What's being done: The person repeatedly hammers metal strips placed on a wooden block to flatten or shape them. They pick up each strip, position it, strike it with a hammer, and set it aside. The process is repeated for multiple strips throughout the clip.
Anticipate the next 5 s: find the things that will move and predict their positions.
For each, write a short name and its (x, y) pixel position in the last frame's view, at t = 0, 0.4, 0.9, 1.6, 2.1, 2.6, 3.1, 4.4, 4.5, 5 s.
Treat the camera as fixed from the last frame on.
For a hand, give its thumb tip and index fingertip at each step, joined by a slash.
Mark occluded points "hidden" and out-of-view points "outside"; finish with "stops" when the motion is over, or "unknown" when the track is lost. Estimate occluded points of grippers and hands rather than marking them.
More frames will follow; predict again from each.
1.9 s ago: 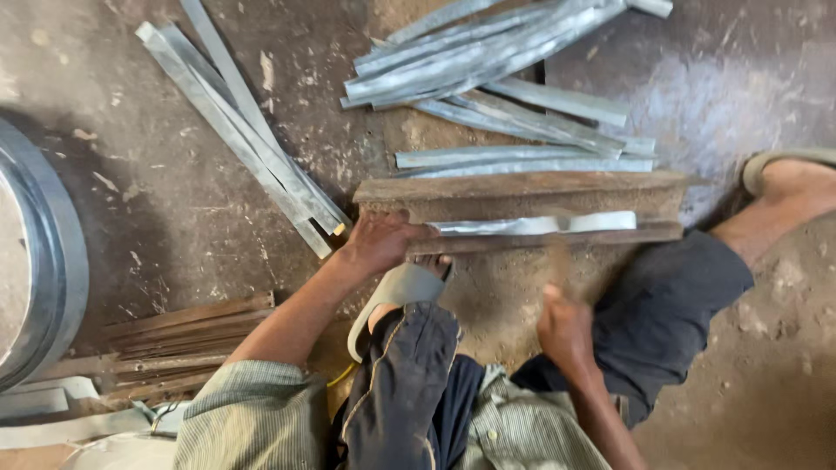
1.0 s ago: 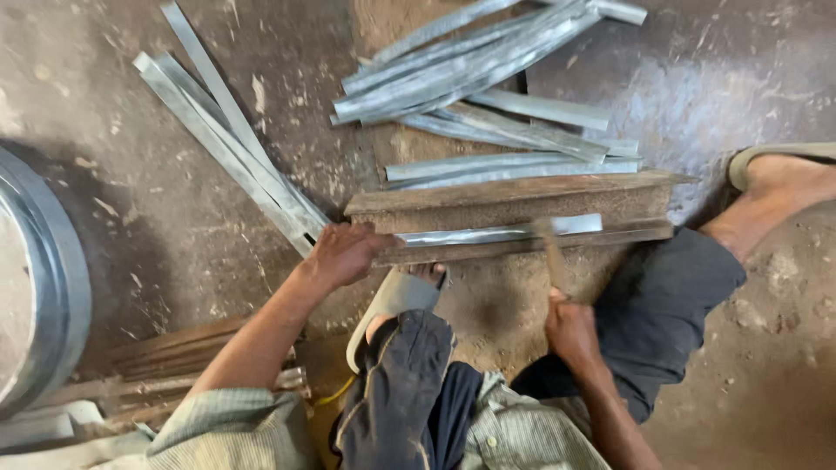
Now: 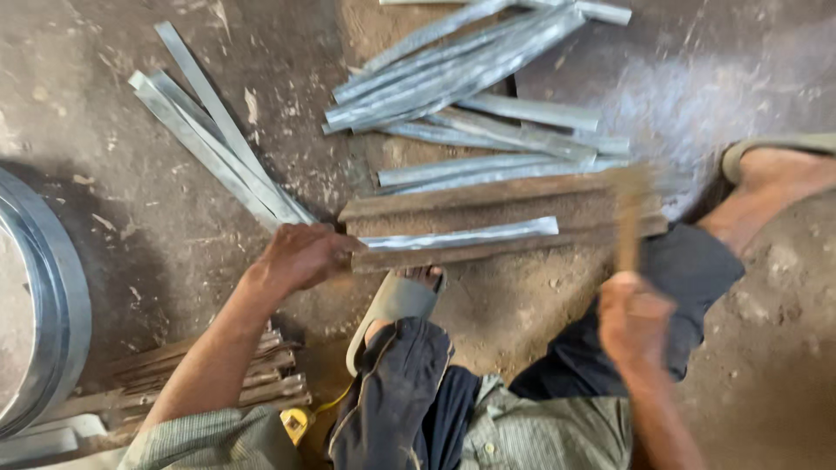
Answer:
wooden-handled hammer: (630, 222) (606, 233) (649, 218) (542, 257) (564, 245) (571, 232) (609, 237) (541, 269) (528, 261) (555, 267)
galvanized metal strip: (434, 240) (425, 240) (455, 242) (477, 237) (490, 237) (514, 234) (528, 236) (547, 232) stops
left hand: (343, 261)/(363, 245) (330, 253)/(356, 241) (348, 254)/(381, 245) (367, 257)/(405, 242) (383, 255)/(418, 241) (420, 286)/(432, 250) (425, 281)/(440, 247) (431, 278)/(455, 244) (433, 280)/(456, 242) (427, 261)/(460, 236)
right hand: (617, 281)/(614, 299) (600, 283)/(587, 306) (618, 290)/(598, 305) (551, 294)/(556, 322) (573, 289)/(567, 320) (569, 295)/(559, 319) (575, 312)/(556, 329) (523, 309)/(520, 334) (519, 307)/(525, 332) (553, 309)/(543, 345)

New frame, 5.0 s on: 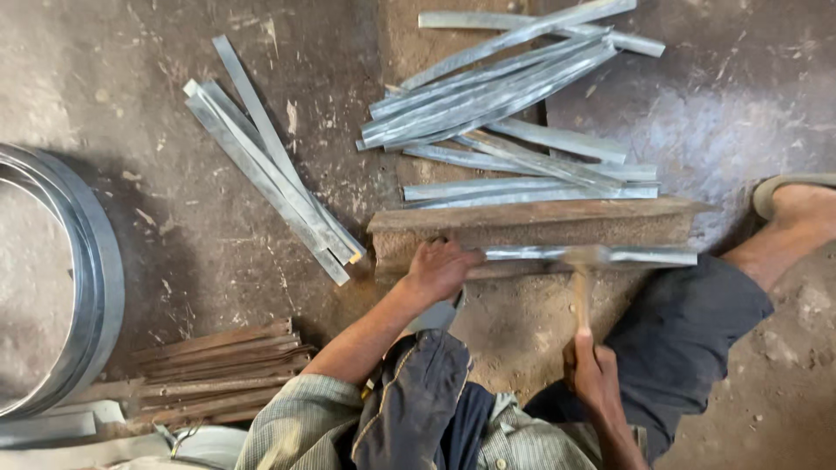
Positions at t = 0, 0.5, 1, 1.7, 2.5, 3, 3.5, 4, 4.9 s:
wooden-handled hammer: (581, 290) (573, 322) (572, 308) (570, 310) (572, 302) (573, 289) (575, 274) (577, 256) (643, 247)
galvanized metal strip: (575, 253) (599, 149) (493, 129) stops
galvanized metal strip: (265, 183) (265, 183) (275, 174) (254, 153) (466, 248) (440, 245) (455, 248) (475, 250) (450, 247)
left hand: (455, 275)/(489, 253) (473, 204)/(470, 180) (300, 198)/(258, 181) (255, 190)/(247, 187) (454, 278)/(451, 238) (437, 258)/(445, 235) (431, 271)/(440, 250) (442, 266)/(453, 243) (412, 262)/(429, 243)
right hand: (578, 331)/(567, 367) (547, 339)/(551, 360) (535, 326)/(543, 346) (536, 328)/(543, 346) (557, 322)/(545, 341) unknown

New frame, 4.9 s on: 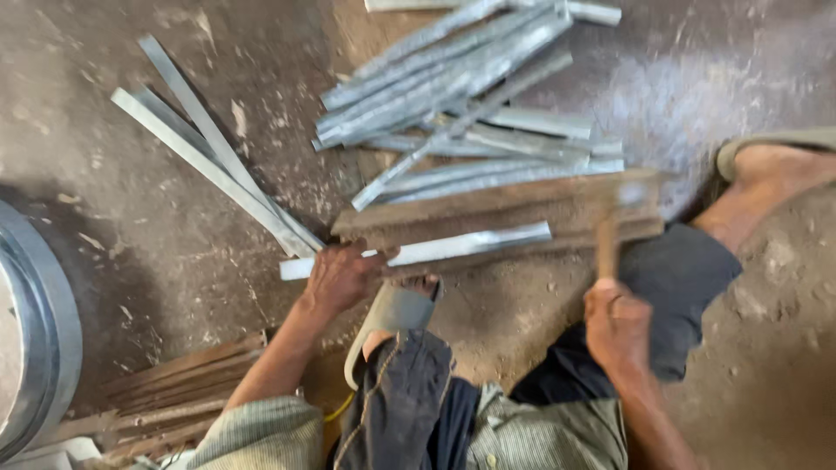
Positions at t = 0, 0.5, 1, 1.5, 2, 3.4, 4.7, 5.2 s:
wooden-handled hammer: (607, 232) (658, 244) (753, 303) (693, 311) (545, 260) (565, 236) (556, 269) (543, 306)
galvanized metal strip: (418, 252) (438, 249) (484, 244) (509, 239) (497, 238) (447, 244) (414, 252) (400, 249)
left hand: (381, 271)/(396, 250) (396, 265)/(413, 248) (443, 272)/(454, 246) (456, 263)/(479, 240) (446, 257)/(467, 239) (411, 268)/(423, 246) (372, 268)/(391, 240) (436, 254)/(435, 252)
right hand: (598, 292)/(587, 311) (612, 307)/(593, 319) (635, 307)/(610, 314) (583, 321)/(574, 325) (558, 304)/(560, 325) (571, 296)/(568, 316) (552, 312)/(550, 341) (522, 331)/(531, 357)

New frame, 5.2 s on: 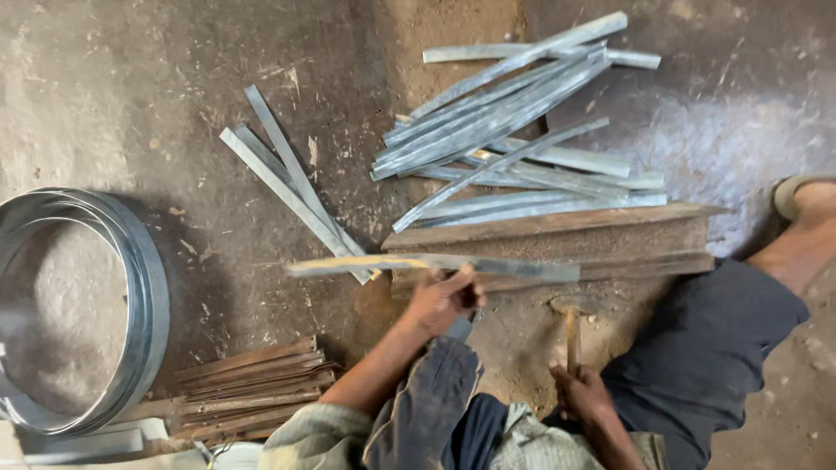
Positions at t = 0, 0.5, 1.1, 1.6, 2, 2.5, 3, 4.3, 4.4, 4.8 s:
wooden-handled hammer: (572, 334) (567, 329) (578, 324) (552, 278) (559, 282) (574, 270) (609, 256) (636, 258) (729, 280) (707, 262)
galvanized metal strip: (435, 265) (466, 259) (532, 258) (531, 260) (509, 262) (495, 263) (478, 262) (459, 264) (467, 267) (483, 264)
left hand: (467, 272)/(467, 270) (450, 283)/(444, 263) (456, 295)/(474, 271) (465, 299)/(478, 271) (453, 299)/(460, 275) (425, 278)/(446, 267) (416, 279)/(435, 267) (393, 277)/(410, 270) (399, 282)/(414, 275) (419, 283)/(432, 273)
right hand: (550, 358)/(559, 384) (547, 352)/(551, 375) (571, 338)/(569, 364) (565, 310)/(576, 336) (570, 320)/(576, 339) (585, 305)/(590, 327) (605, 319)/(607, 330) (624, 316)/(616, 340) (641, 322)/(625, 340) (639, 321)/(618, 332)

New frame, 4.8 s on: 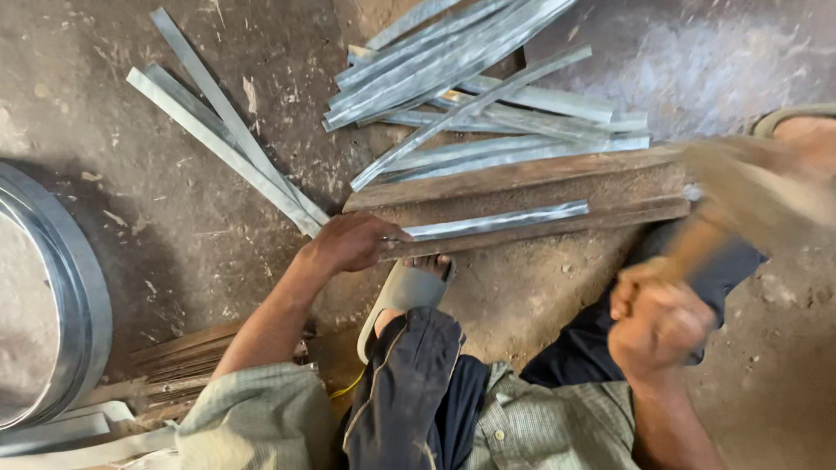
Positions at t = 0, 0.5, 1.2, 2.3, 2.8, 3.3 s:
wooden-handled hammer: (712, 222) (746, 305) (587, 227) (540, 240) (561, 244) (548, 240)
galvanized metal strip: (464, 226) (487, 224) (519, 218) (541, 209) (563, 211) (568, 209)
left hand: (395, 251)/(408, 238) (417, 248)/(430, 236) (448, 249)/(460, 231) (443, 259)/(448, 230) (447, 260)/(467, 229) (447, 260)/(468, 228)
right hand: (634, 285)/(610, 296) (615, 295)/(605, 303) (584, 290)/(574, 309) (543, 270)/(541, 295) (565, 288)/(564, 299) (555, 285)/(556, 312)

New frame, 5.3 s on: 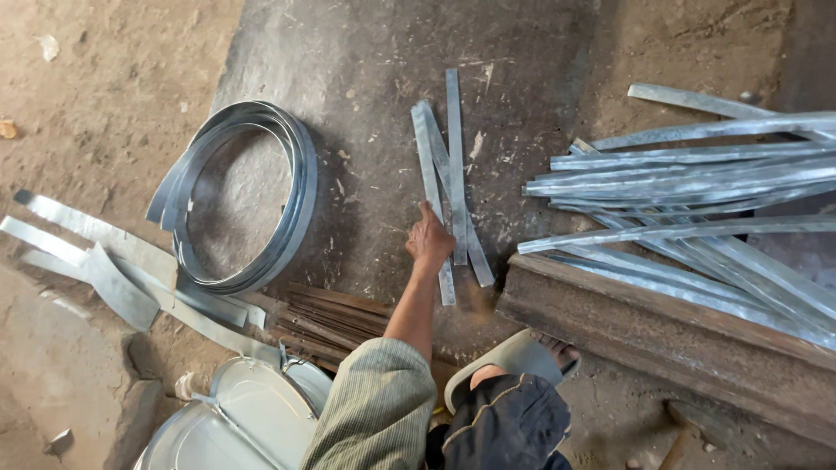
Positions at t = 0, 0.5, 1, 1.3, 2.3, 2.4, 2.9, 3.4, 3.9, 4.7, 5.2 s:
wooden-handled hammer: hidden (677, 436) (698, 460) outside outside outside (743, 424) (719, 399) (737, 404) (706, 402) (780, 412)
galvanized metal strip: (432, 206) (484, 171) (618, 338) (608, 335) (594, 333) (602, 337) (635, 346) (666, 356) (683, 363) (640, 346) (621, 340)
left hand: (444, 232)/(420, 197) (475, 240)/(472, 210) (569, 341)/(596, 328) (564, 331)/(583, 321) (548, 328)/(565, 321) (557, 333)/(573, 325) (580, 358)/(602, 331) (603, 348)/(629, 343) (612, 352)/(652, 348) (573, 356)/(603, 334) (566, 361)/(591, 329)

